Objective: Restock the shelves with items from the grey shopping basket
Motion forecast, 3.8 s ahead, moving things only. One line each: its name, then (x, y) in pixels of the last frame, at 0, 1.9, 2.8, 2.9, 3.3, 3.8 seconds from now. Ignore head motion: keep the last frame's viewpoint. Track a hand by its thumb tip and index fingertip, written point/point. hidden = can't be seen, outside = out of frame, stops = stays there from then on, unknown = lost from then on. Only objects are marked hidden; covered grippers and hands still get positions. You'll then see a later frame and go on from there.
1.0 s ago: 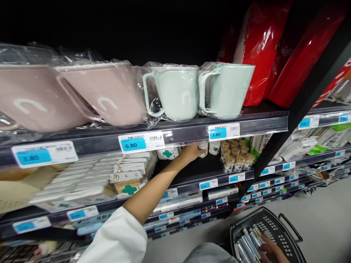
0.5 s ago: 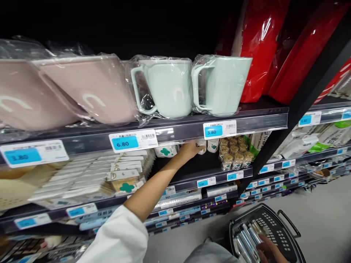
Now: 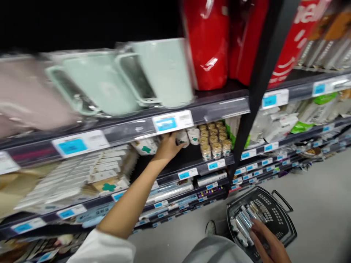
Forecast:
white-lidded cotton swab jar: hidden (267, 205) (261, 210) (261, 210) (256, 215) (254, 221)
white-lidded cotton swab jar: hidden (259, 203) (259, 203) (259, 203) (259, 203) (252, 209)
left hand: (184, 142)/(180, 130) (253, 245)/(251, 246) (248, 238)/(247, 237) (251, 230)/(247, 224) (250, 224)/(249, 218) (247, 234)/(245, 226)

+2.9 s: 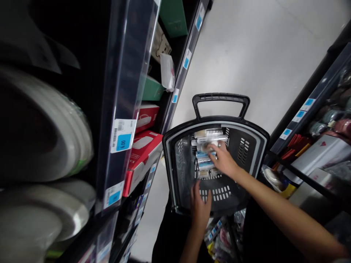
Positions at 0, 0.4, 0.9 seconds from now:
white-lidded cotton swab jar: (208, 147) (202, 187) (203, 202)
left hand: (207, 191)/(200, 182) (202, 190)/(197, 181) (204, 208)/(198, 195)
right hand: (210, 154)/(206, 147) (206, 171)/(204, 160) (201, 139)/(200, 137)

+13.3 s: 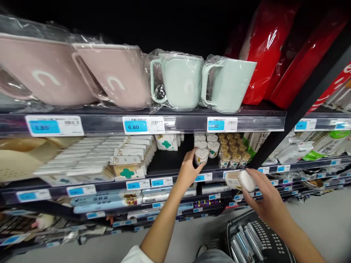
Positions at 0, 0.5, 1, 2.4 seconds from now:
white-lidded cotton swab jar: (240, 180) (215, 164) (213, 158) (213, 156)
right hand: (245, 188)/(244, 170) (212, 164)/(212, 155) (213, 162)/(213, 153) (238, 204)/(233, 197)

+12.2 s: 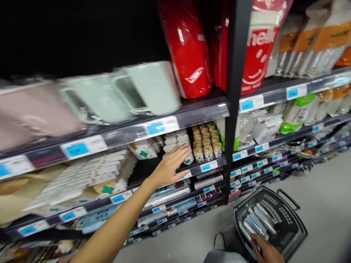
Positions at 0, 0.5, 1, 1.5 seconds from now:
grey shopping basket: (269, 223) (283, 222) (268, 221) (263, 232)
left hand: (187, 171)/(191, 152) (248, 227)/(245, 226) (267, 261)/outside (243, 245)/(242, 252)
right hand: (255, 241)/(248, 238) (277, 251)/(271, 247) (263, 243)/(264, 245) (251, 237)/(251, 235)

